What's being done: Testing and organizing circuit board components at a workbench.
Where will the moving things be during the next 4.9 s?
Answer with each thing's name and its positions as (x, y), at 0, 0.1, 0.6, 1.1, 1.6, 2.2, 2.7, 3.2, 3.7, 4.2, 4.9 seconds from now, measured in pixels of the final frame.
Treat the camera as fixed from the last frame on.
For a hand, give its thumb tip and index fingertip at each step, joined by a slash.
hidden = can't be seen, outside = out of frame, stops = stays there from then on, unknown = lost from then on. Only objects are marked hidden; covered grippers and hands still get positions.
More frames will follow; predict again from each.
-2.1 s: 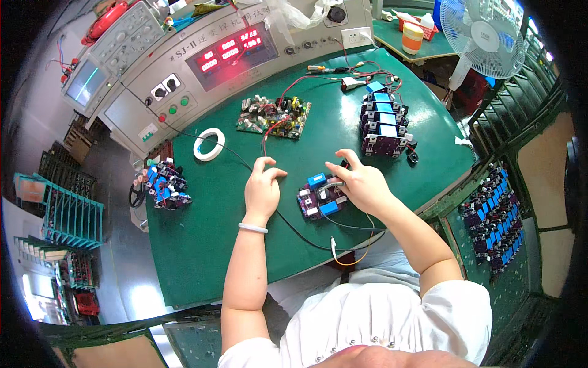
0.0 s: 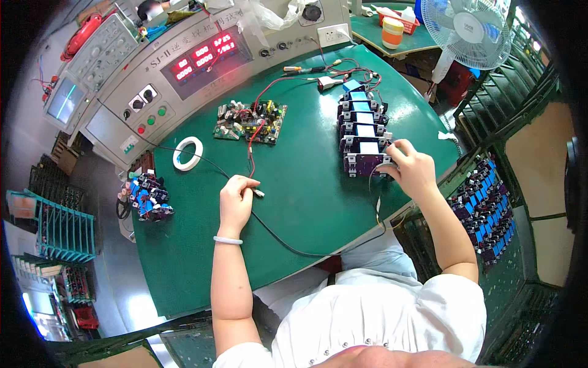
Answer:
purple circuit board with blue capacitors: (367, 160) (368, 157) (365, 152) (360, 140) stops
purple circuit board with blue capacitors: (155, 208) (155, 208) (155, 208) (155, 208) (155, 208) (169, 227) (277, 220) (328, 207) (309, 207) stops
gray oscilloscope probe with yellow ground lead: (389, 166) (389, 160) (382, 164) (372, 152) (388, 163) (381, 209) (368, 222) (345, 232) (337, 211) (317, 203) (333, 191)
red power lead with white connector: (257, 191) (257, 192) (257, 192) (257, 193) (288, 185) (288, 185) (288, 185) (291, 185) (287, 185) (280, 189) (287, 191)
left hand: (247, 188)/(255, 185) (247, 189)/(255, 185) (248, 190)/(256, 185) (248, 189)/(256, 186) (181, 203)/(166, 188) (173, 236)/(160, 235) (256, 230)/(263, 212) (298, 193)/(298, 182) (286, 191)/(290, 180) (275, 191)/(280, 184) (287, 195)/(292, 187)
right hand: (378, 170)/(391, 155) (380, 165)/(393, 146) (376, 165)/(390, 149) (371, 153)/(387, 142) (383, 157)/(400, 134) (368, 193)/(373, 180) (351, 212)/(350, 198) (340, 227)/(339, 218) (326, 205)/(317, 196) (315, 198)/(302, 190) (312, 201)/(306, 188)

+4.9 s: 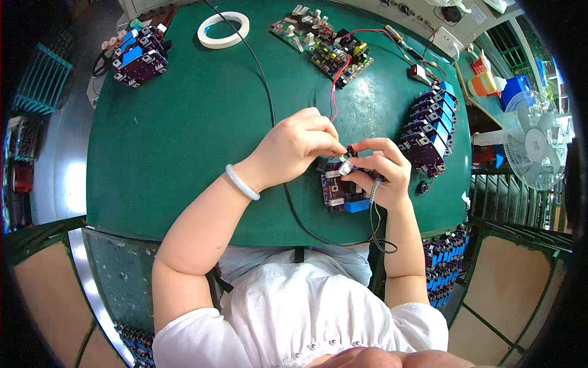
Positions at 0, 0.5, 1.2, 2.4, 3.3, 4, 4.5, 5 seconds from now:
gray oscilloscope probe with yellow ground lead: (377, 185) (373, 181) (433, 250) (392, 185) (381, 175) (396, 172) (392, 177) (364, 179)
red power lead with white connector: (343, 157) (339, 156) (322, 145) stops
left hand: (325, 154)/(340, 152) (326, 151)/(341, 150) (377, 239)/(378, 223) (293, 177)/(297, 173) (307, 180)/(302, 175) (311, 181)/(308, 176) (314, 183)/(309, 178) (313, 184)/(303, 177)
right hand: (345, 177)/(353, 162) (343, 170)/(352, 159) (424, 221)/(418, 202) (416, 164)/(373, 169) (360, 163)/(369, 171) (375, 158)/(383, 173) (368, 164)/(379, 177) (341, 161)/(352, 176)

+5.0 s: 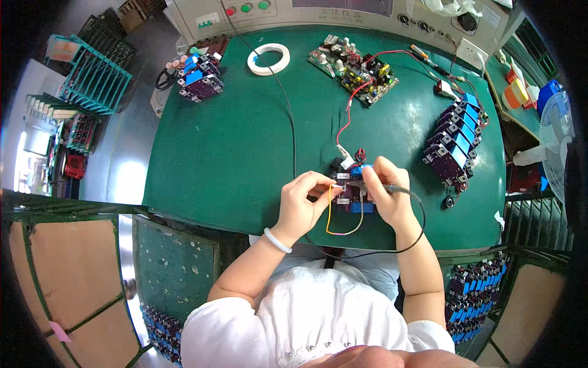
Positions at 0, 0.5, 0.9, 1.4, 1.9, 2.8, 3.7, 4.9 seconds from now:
purple circuit board with blue capacitors: (355, 190) (355, 190) (355, 190) (355, 190) (355, 190) (355, 190) (359, 186) (387, 240)
gray oscilloscope probe with yellow ground lead: (385, 188) (372, 189) (388, 188) (382, 192) (382, 192) (398, 182) (368, 211) (403, 272)
left hand: (340, 191)/(332, 185) (339, 191)/(332, 187) (341, 189)/(333, 186) (342, 189)/(334, 186) (342, 189)/(334, 186) (311, 176)/(315, 169) (319, 123)/(320, 114) (401, 203)/(413, 198)
right hand: (363, 170)/(374, 186) (348, 179)/(366, 187) (365, 170)/(375, 186) (360, 176)/(370, 191) (360, 175)/(370, 191) (380, 167)/(379, 153) (365, 213)/(372, 198) (387, 256)/(401, 240)

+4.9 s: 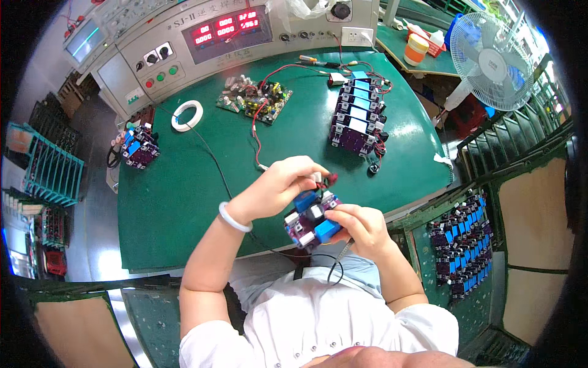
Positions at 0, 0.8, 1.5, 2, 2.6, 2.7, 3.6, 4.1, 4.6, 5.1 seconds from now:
purple circuit board with blue capacitors: (313, 219) (391, 173) (345, 173) (350, 157) (349, 143) (347, 142) (347, 152) stops
purple circuit board with blue capacitors: (141, 153) (141, 153) (141, 153) (141, 153) (141, 153) (141, 153) (158, 167) (221, 177) (301, 190) (276, 175)
gray oscilloscope probe with yellow ground lead: (350, 243) (422, 199) (368, 188) (373, 171) (358, 158) (357, 156) (343, 215) (329, 214) (324, 203) (286, 192)
red power lead with white connector: (264, 167) (264, 167) (264, 167) (264, 167) (264, 167) (264, 167) (264, 167) (264, 167) (264, 167) (239, 170)
left hand: (315, 185)/(325, 177) (308, 168)/(310, 168) (328, 181)/(341, 159) (340, 168)/(346, 141) (334, 154)/(327, 133) (336, 158)/(328, 130) (162, 182)/(148, 176) (206, 196)/(208, 184) (276, 180)/(283, 165) (242, 178)/(248, 166)
right hand: (331, 237)/(329, 215) (411, 183)/(412, 173) (366, 192)/(360, 167) (370, 173)/(371, 169) (352, 162)/(368, 160) (352, 161)/(369, 158) (325, 201)/(331, 192) (317, 205)/(315, 195) (318, 209)/(317, 191) (281, 197)/(290, 181)

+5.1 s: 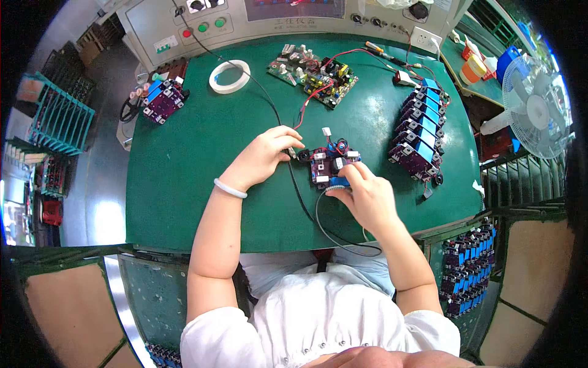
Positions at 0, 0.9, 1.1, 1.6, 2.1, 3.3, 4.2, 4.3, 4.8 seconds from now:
gray oscilloscope probe with yellow ground lead: (340, 189) (359, 139) (357, 140) (349, 139) (437, 204) (365, 160) (378, 158) stops
red power lead with white connector: (291, 152) (315, 135) (315, 136) (320, 144) (301, 132) stops
left hand: (289, 160)/(301, 150) (308, 135)/(316, 130) (310, 138)/(319, 131) (314, 147)/(319, 139) (354, 271)/(367, 261) (295, 167)/(300, 162) (302, 171)/(301, 164) (301, 170)/(297, 165) (309, 168)/(300, 165)
right hand: (333, 192)/(347, 178) (333, 147)/(332, 142) (336, 148)/(332, 143) (329, 148)/(331, 146) (447, 180)/(416, 161) (382, 135)/(362, 147) (355, 154)/(366, 158) stops

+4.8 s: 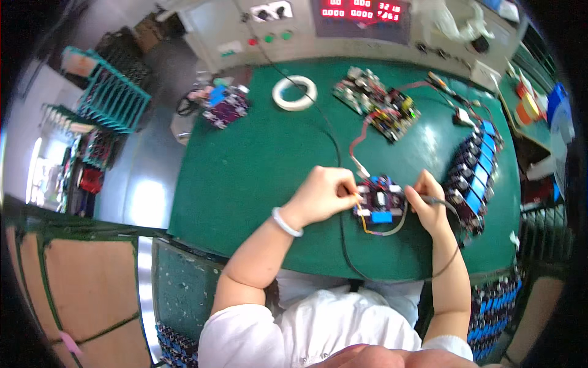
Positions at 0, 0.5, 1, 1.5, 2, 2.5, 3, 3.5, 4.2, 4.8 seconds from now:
gray oscilloscope probe with yellow ground lead: (424, 199) (431, 197) (431, 200) (432, 201) (394, 205) stops
right hand: (405, 189)/(418, 195) (418, 187)/(427, 193) (412, 198)/(421, 200) (415, 190)/(426, 197) (379, 201)/(387, 202) (375, 197)/(385, 201) (375, 195)/(384, 198) (374, 197)/(385, 200) (376, 188)/(385, 199) (375, 191)/(385, 199)

